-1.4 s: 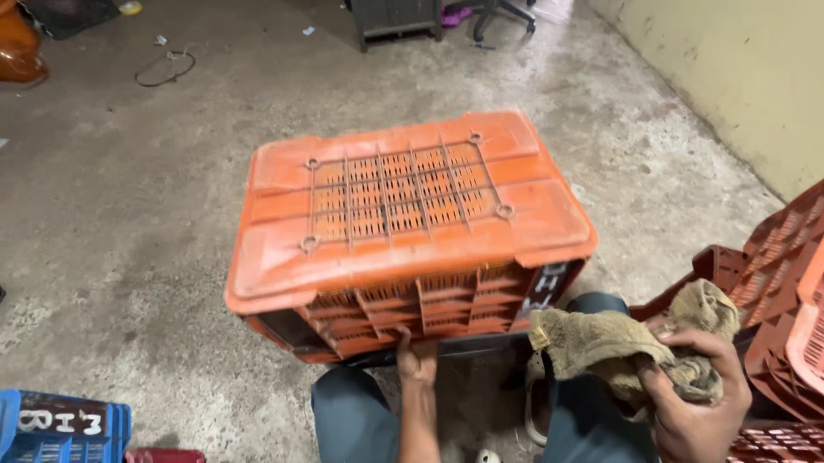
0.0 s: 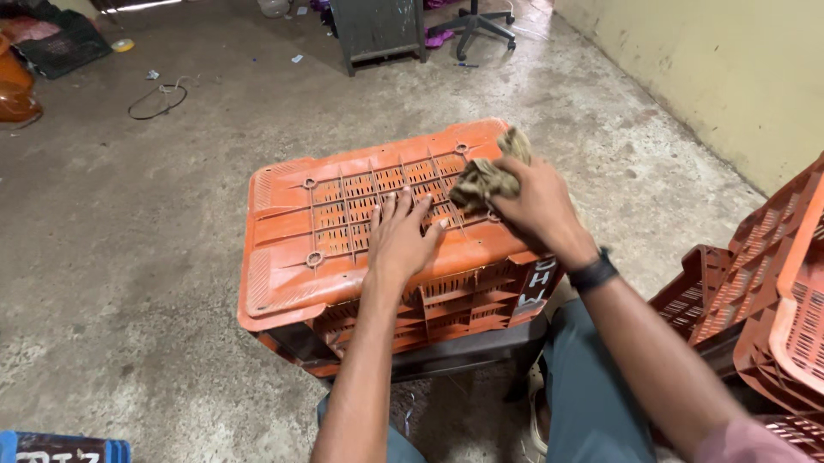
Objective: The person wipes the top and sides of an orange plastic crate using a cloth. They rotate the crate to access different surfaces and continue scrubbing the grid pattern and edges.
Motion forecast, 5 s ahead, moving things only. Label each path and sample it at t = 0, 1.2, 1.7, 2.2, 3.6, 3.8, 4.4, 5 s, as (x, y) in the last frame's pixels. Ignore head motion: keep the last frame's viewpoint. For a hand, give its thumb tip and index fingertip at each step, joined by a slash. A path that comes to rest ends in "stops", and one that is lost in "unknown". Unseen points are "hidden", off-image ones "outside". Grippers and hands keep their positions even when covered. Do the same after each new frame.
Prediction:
khaki cloth rag: (489, 177) (428, 147) (473, 161) (452, 159) (258, 159) (244, 196) (385, 223) (318, 265)
left hand: (441, 224)/(426, 193) (422, 218)/(420, 197) (419, 220)/(421, 198) (416, 222)/(415, 199) (199, 220)/(207, 205) (193, 222)/(205, 204) (243, 203)/(252, 199) (266, 211)/(273, 219)
right hand: (492, 196)/(495, 164) (440, 151)/(430, 126) (488, 208)/(482, 158) (458, 194)/(454, 147) (245, 181)/(219, 146) (247, 228)/(219, 194) (396, 255)/(370, 211) (330, 298)/(298, 260)

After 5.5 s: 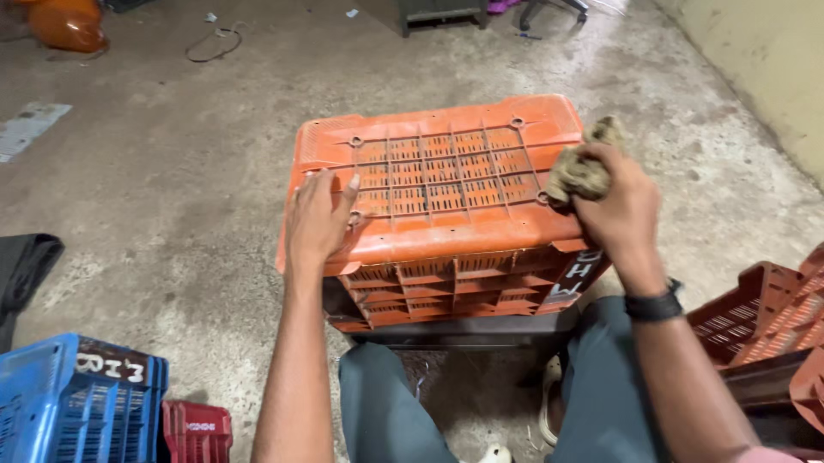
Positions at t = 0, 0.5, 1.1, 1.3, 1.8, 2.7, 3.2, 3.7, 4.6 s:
khaki cloth rag: (579, 165) (426, 157) (529, 96) (557, 123) (529, 200) (585, 222) (371, 262) (621, 304) (667, 277)
left hand: (353, 182)/(330, 169) (327, 177)/(325, 173) (324, 174)/(325, 177) (328, 177)/(322, 176) (339, 193)/(304, 179) (324, 192)/(306, 183) (319, 187)/(303, 175) (323, 191)/(302, 179) (325, 193)/(325, 205)
right hand: (581, 186)/(588, 149) (384, 181)/(370, 166) (557, 107)/(543, 86) (584, 141)/(579, 114) (498, 234)/(516, 201) (597, 258)/(612, 229) (376, 310)/(370, 283) (611, 302)/(635, 294) (680, 277)/(685, 265)

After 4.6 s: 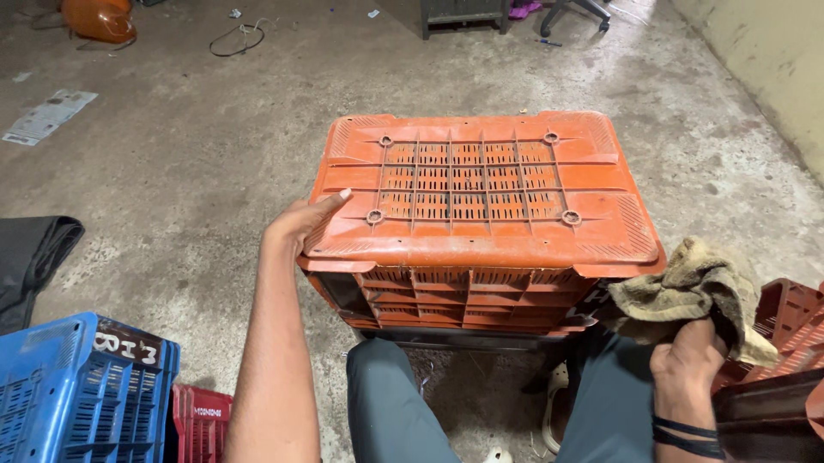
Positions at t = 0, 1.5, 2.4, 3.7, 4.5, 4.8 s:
orange plastic crate: (476, 219) (197, 228) (215, 324) (238, 296) stops
orange plastic crate: (779, 405) (779, 405) (779, 405) (699, 228) (513, 219) (483, 208)
khaki cloth rag: (689, 296) (491, 223) (629, 416) (391, 353) (489, 378) (525, 387)
left hand: (348, 193)/(346, 204) outside (184, 372)/(191, 328) (698, 317)/(671, 336) (384, 220)/(382, 229) (362, 259)/(367, 265)
right hand: (703, 296)/(707, 284) (492, 213)/(490, 201) (625, 395)/(612, 377) (418, 365)/(408, 356) (500, 373)/(493, 361) (522, 383)/(518, 371)

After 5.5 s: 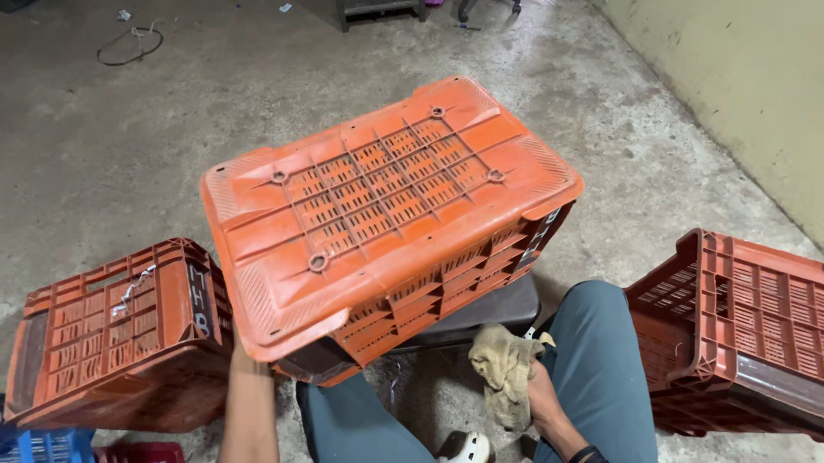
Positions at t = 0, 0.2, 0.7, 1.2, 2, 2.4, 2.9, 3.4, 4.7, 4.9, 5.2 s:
khaki cloth rag: (505, 370) (520, 358) (521, 141) (438, 133) (325, 153) (449, 73) (515, 132) (459, 105) (584, 152) (540, 175) (424, 200)
left hand: (249, 279)/(274, 274) (220, 288)/(254, 274) (341, 247)/(308, 214) (433, 287)/(377, 224) (437, 288)/(385, 226) (436, 285)/(377, 224) (418, 297)/(375, 225) (437, 209)/(398, 170) (394, 209)/(394, 182) (389, 210)/(390, 186) (386, 215)/(393, 190)
right hand: (499, 367)/(497, 355) (517, 357)/(517, 341) (502, 180)/(510, 137) (434, 109)/(438, 92) (333, 191)/(308, 166) (449, 77)/(442, 57) (527, 149)/(519, 119) (470, 134)/(454, 110) (578, 181)/(584, 145) (526, 203)/(538, 166) (429, 243)/(420, 202)

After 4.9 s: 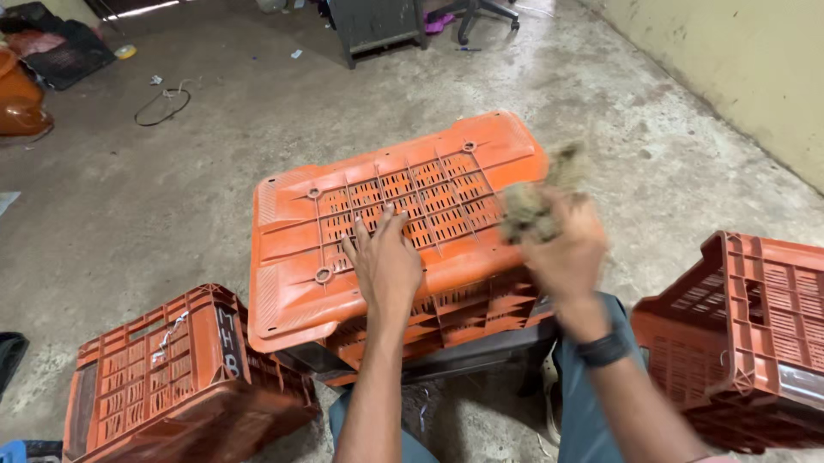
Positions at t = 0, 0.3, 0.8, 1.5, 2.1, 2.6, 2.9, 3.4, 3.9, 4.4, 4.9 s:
khaki cloth rag: (541, 199) (431, 230) (474, 213) (457, 219) (538, 205) (321, 245) (318, 285) (255, 182) (202, 226) (398, 116) (328, 144)
left hand: (401, 240)/(400, 217) (399, 244)/(403, 220) (401, 242)/(399, 216) (396, 250)/(394, 217) (326, 240)/(335, 199) (220, 244)/(252, 215) (197, 255)/(213, 228) (201, 261)/(215, 229) (200, 257)/(196, 238) (280, 243)/(256, 245) (298, 248)/(252, 243)
right hand: (530, 226)/(538, 191) (439, 270)/(427, 232) (465, 252)/(470, 216) (446, 261)/(446, 223) (538, 235)/(542, 199) (320, 291)/(309, 260) (341, 325)/(310, 301) (268, 204)/(253, 191) (231, 250)/(208, 237) (407, 132)/(393, 119) (329, 171)/(321, 151)

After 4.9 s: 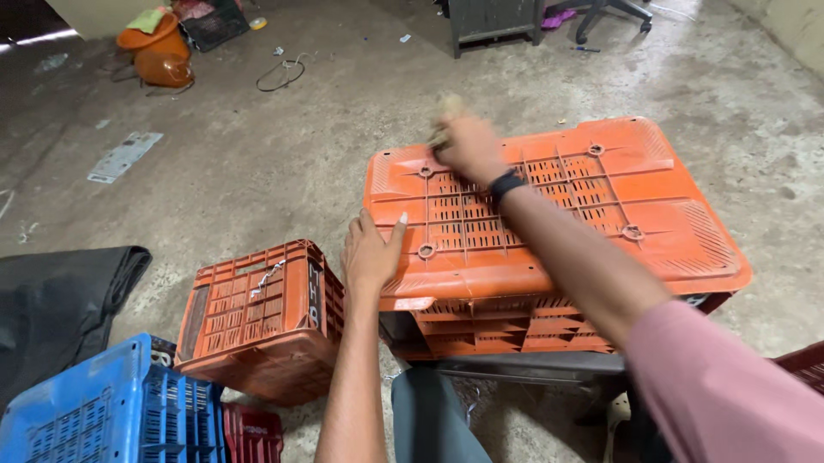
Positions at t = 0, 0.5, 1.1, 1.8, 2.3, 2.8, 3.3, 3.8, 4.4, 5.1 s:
khaki cloth rag: (445, 123) (507, 135) (482, 204) (525, 210) (617, 216) (639, 154) (626, 104) (713, 205) (517, 157) (460, 200)
left hand: (405, 220)/(361, 207) (413, 226)/(401, 197) (451, 218)/(449, 188) (454, 217)/(449, 189) (456, 217)/(450, 190) (481, 230)/(471, 199) (474, 222)/(475, 204) (469, 224)/(473, 207) (458, 216)/(442, 179) (435, 213)/(433, 181)
right hand: (442, 151)/(437, 130) (528, 171)/(514, 143) (506, 246)/(483, 220) (521, 253)/(514, 222) (653, 258)/(646, 218) (654, 168)/(655, 142) (649, 109)/(661, 78) (735, 244)/(739, 211) (497, 181)/(481, 159) (467, 220)/(448, 201)

